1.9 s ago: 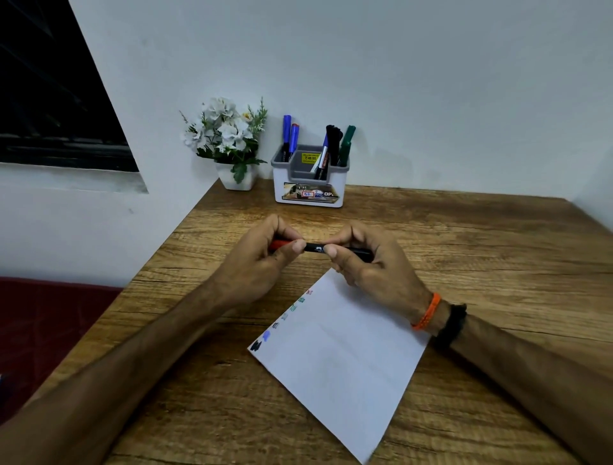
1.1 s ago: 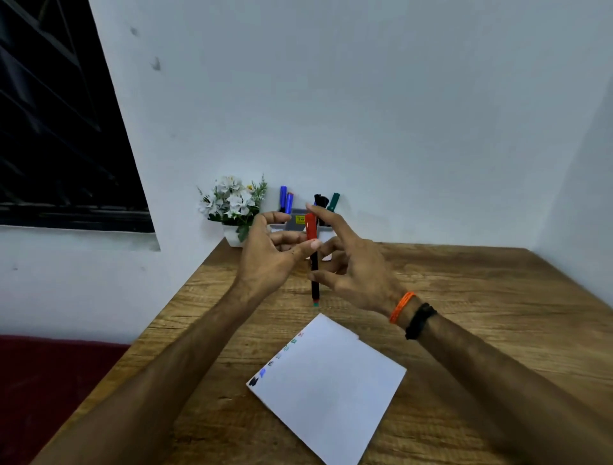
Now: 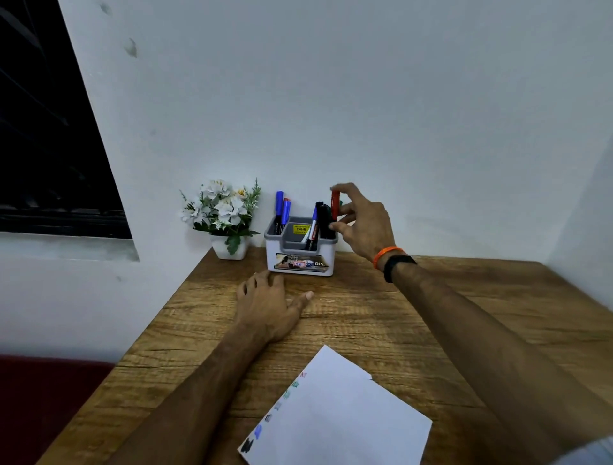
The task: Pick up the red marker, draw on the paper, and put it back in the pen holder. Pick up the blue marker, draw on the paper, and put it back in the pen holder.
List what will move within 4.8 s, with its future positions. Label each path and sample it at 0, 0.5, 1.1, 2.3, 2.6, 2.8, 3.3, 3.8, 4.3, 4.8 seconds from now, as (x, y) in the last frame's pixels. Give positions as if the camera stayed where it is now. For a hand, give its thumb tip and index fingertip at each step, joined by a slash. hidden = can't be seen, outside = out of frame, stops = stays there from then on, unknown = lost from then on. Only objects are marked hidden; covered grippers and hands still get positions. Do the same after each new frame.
blue-capped black marker: (284, 217) (284, 217) (284, 215) (288, 234) (302, 306) (309, 299) (326, 305) (333, 304) (362, 337) (363, 347)
blue marker cap: (285, 212) (285, 212) (284, 209) (273, 213) (279, 296) (282, 298) (286, 315) (280, 318) (276, 337) (275, 337)
left hand: (308, 291)/(281, 276) (300, 287)/(273, 274) (280, 288)/(253, 274) (268, 245)/(271, 253) (290, 295)/(288, 291) (284, 296)/(282, 293) (309, 311)/(310, 326) (324, 330)/(313, 311) (308, 392)/(306, 330) (306, 398)/(306, 330)
right hand: (331, 227)/(333, 188) (320, 201)/(318, 184) (285, 221)/(289, 203) (275, 231)/(281, 221) (294, 321)/(304, 298) (316, 304)/(325, 298) (300, 297)/(309, 317) (307, 298)/(317, 310) (322, 343)/(316, 351) (327, 354)/(318, 361)

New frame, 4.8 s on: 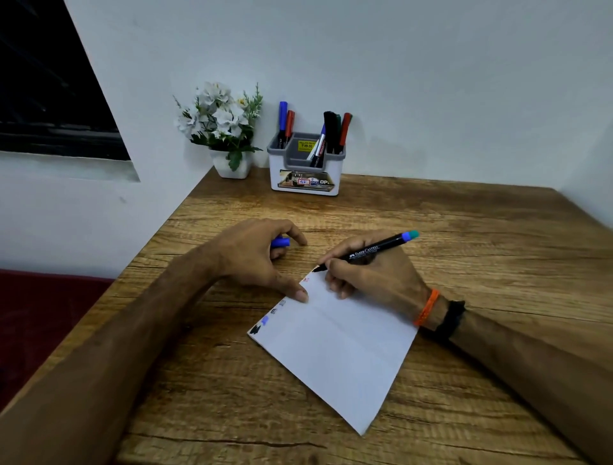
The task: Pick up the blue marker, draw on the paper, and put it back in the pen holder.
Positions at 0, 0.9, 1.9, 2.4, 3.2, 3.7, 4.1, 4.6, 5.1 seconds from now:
blue-capped black marker: (367, 252) (365, 254) (368, 252) (366, 254) (374, 241) (374, 228) (358, 232) (331, 230) (329, 230)
blue marker cap: (281, 243) (281, 243) (281, 242) (282, 243) (280, 243) (288, 228) (293, 232) (293, 227) (296, 225)
left hand: (311, 294)/(311, 240) (311, 294)/(310, 242) (312, 292)/(311, 242) (311, 292)/(310, 241) (308, 290)/(307, 245) (298, 234)/(310, 233) (306, 238)/(321, 231) (304, 231)/(310, 224) (305, 227)/(309, 224)
right hand: (331, 259)/(322, 265) (329, 261)/(323, 267) (332, 263)/(326, 267) (330, 263)/(323, 268) (335, 248)/(326, 250) (349, 222)/(346, 228) (335, 229)/(339, 229) (340, 230)/(333, 225) (336, 230)/(332, 232)

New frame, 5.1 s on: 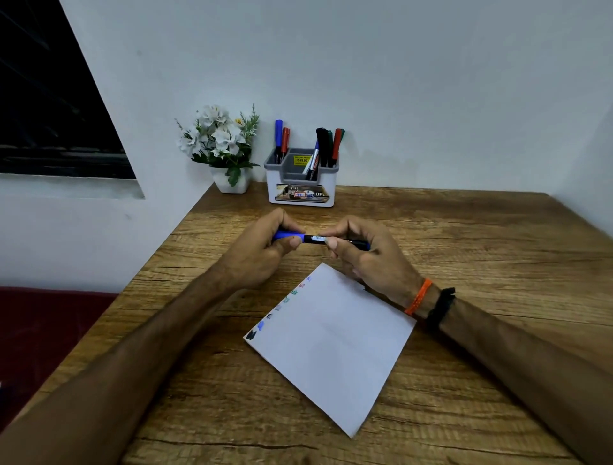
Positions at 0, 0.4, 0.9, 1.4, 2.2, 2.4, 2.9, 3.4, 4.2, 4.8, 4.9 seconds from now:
blue-capped black marker: (322, 240) (313, 234) (325, 212) (340, 166) (329, 150) (327, 150) (332, 148) (336, 146) stops
blue marker cap: (289, 236) (281, 221) (322, 172) (344, 133) (331, 139) (328, 142) (333, 142) stops
left hand: (298, 238)/(302, 235) (292, 231)/(290, 206) (330, 195)/(297, 153) (309, 216)/(282, 204) (307, 217)/(285, 208) (307, 218)/(284, 209) (279, 213)/(257, 208) stops
right hand: (328, 239)/(324, 241) (322, 240)/(318, 228) (321, 233)/(319, 147) (332, 183)/(345, 108) (326, 161)/(331, 120) (330, 162)/(330, 127) (304, 148)/(303, 126) (289, 162)/(285, 140) (283, 145)/(282, 122) (261, 151)/(277, 148) (260, 136)/(274, 135)

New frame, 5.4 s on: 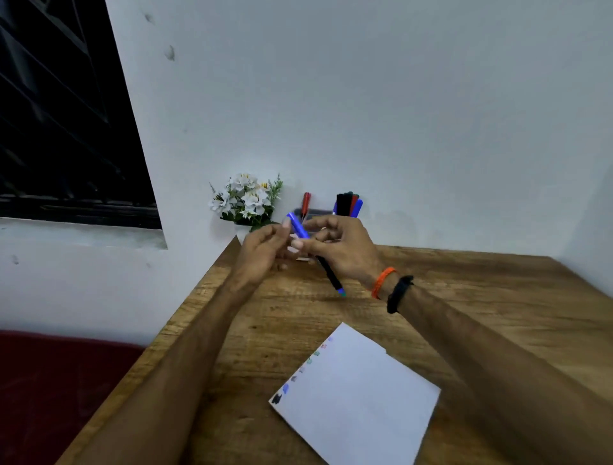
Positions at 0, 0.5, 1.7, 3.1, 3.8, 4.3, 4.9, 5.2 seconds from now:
blue-capped black marker: (317, 254) (338, 284) (363, 285) (380, 311) stops
blue marker cap: (298, 226) (314, 285) (307, 298) (302, 313) stops
left hand: (288, 222)/(298, 236) (314, 287)/(313, 284) (352, 322)/(341, 292) (333, 362)/(334, 308) stops
right hand: (295, 242)/(304, 230) (346, 290)/(347, 283) (345, 278)/(360, 286) (348, 328)/(344, 329) stops

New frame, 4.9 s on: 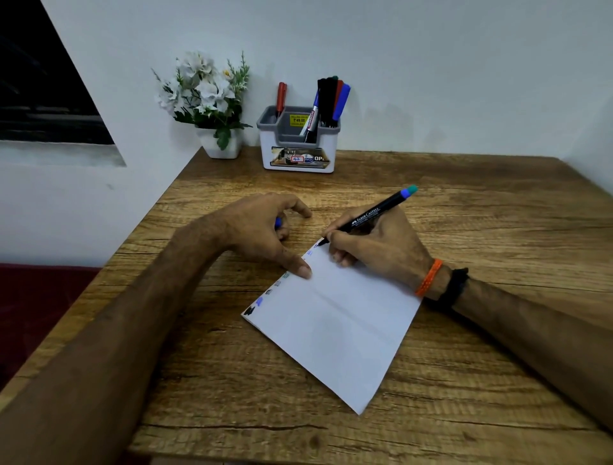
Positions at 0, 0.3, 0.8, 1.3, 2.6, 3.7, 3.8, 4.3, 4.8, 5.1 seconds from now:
blue-capped black marker: (368, 216) (368, 217) (376, 209) (379, 197) (366, 193) (332, 193) (332, 194) (322, 195) (332, 159) (340, 108)
blue marker cap: (278, 222) (278, 223) (278, 222) (288, 200) (293, 202) (295, 188) (297, 188) (311, 152) (336, 119) (348, 67)
left hand: (315, 269)/(316, 215) (315, 270)/(316, 216) (314, 269)/(315, 215) (291, 209)/(309, 194) (311, 206)/(314, 201) (311, 188)/(310, 190) (312, 189)/(312, 190) (318, 173)/(292, 139) (317, 166)/(294, 151) (308, 183)/(274, 175)
right hand: (331, 234)/(329, 238) (331, 234)/(330, 240) (335, 225)/(333, 230) (360, 194)/(331, 200) (348, 182)/(350, 189) (344, 190)/(341, 197) (344, 190)/(342, 197) (320, 209)/(326, 128) (325, 175)/(338, 77) (331, 121)/(354, 25)

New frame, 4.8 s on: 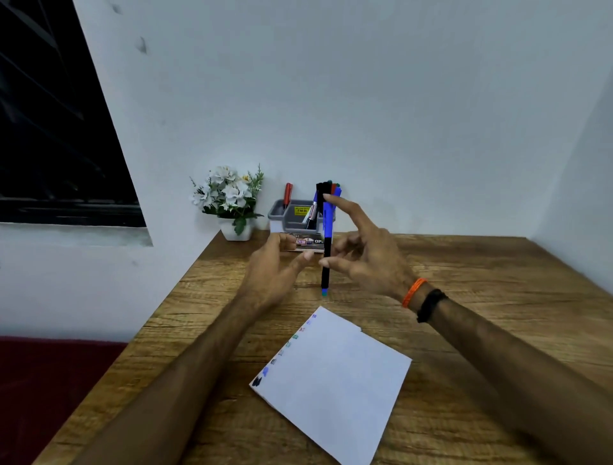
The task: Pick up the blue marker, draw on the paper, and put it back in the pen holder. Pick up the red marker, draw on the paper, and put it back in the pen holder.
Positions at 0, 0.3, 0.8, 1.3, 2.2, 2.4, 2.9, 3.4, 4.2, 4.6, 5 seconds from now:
blue-capped black marker: (327, 247) (332, 207) (332, 181) (324, 201) stops
red-capped black marker: (286, 198) (286, 198) (286, 198) (286, 198) (286, 198) (287, 195) (276, 201) (285, 179) (318, 269) (332, 268) (338, 273)
blue marker cap: (329, 219) (337, 180) (334, 160) (325, 195) stops
left hand: (314, 252)/(296, 239) (308, 264)/(280, 256) (307, 266)/(282, 255) (307, 266)/(283, 255) (272, 260)/(249, 253) (272, 259)/(248, 253) (272, 259)/(248, 253) (272, 259)/(248, 255) (302, 263)/(296, 256) (324, 282)/(322, 286) (332, 280)/(334, 289)
right hand: (321, 261)/(328, 193) (325, 218)/(339, 157) (326, 193)/(338, 140) (332, 195)/(328, 174) (282, 201)/(287, 188) (283, 202)/(290, 192) (269, 203)/(281, 185) (278, 174)/(288, 169) (323, 284)/(326, 273) (326, 273)/(325, 267) (318, 265)/(324, 279)

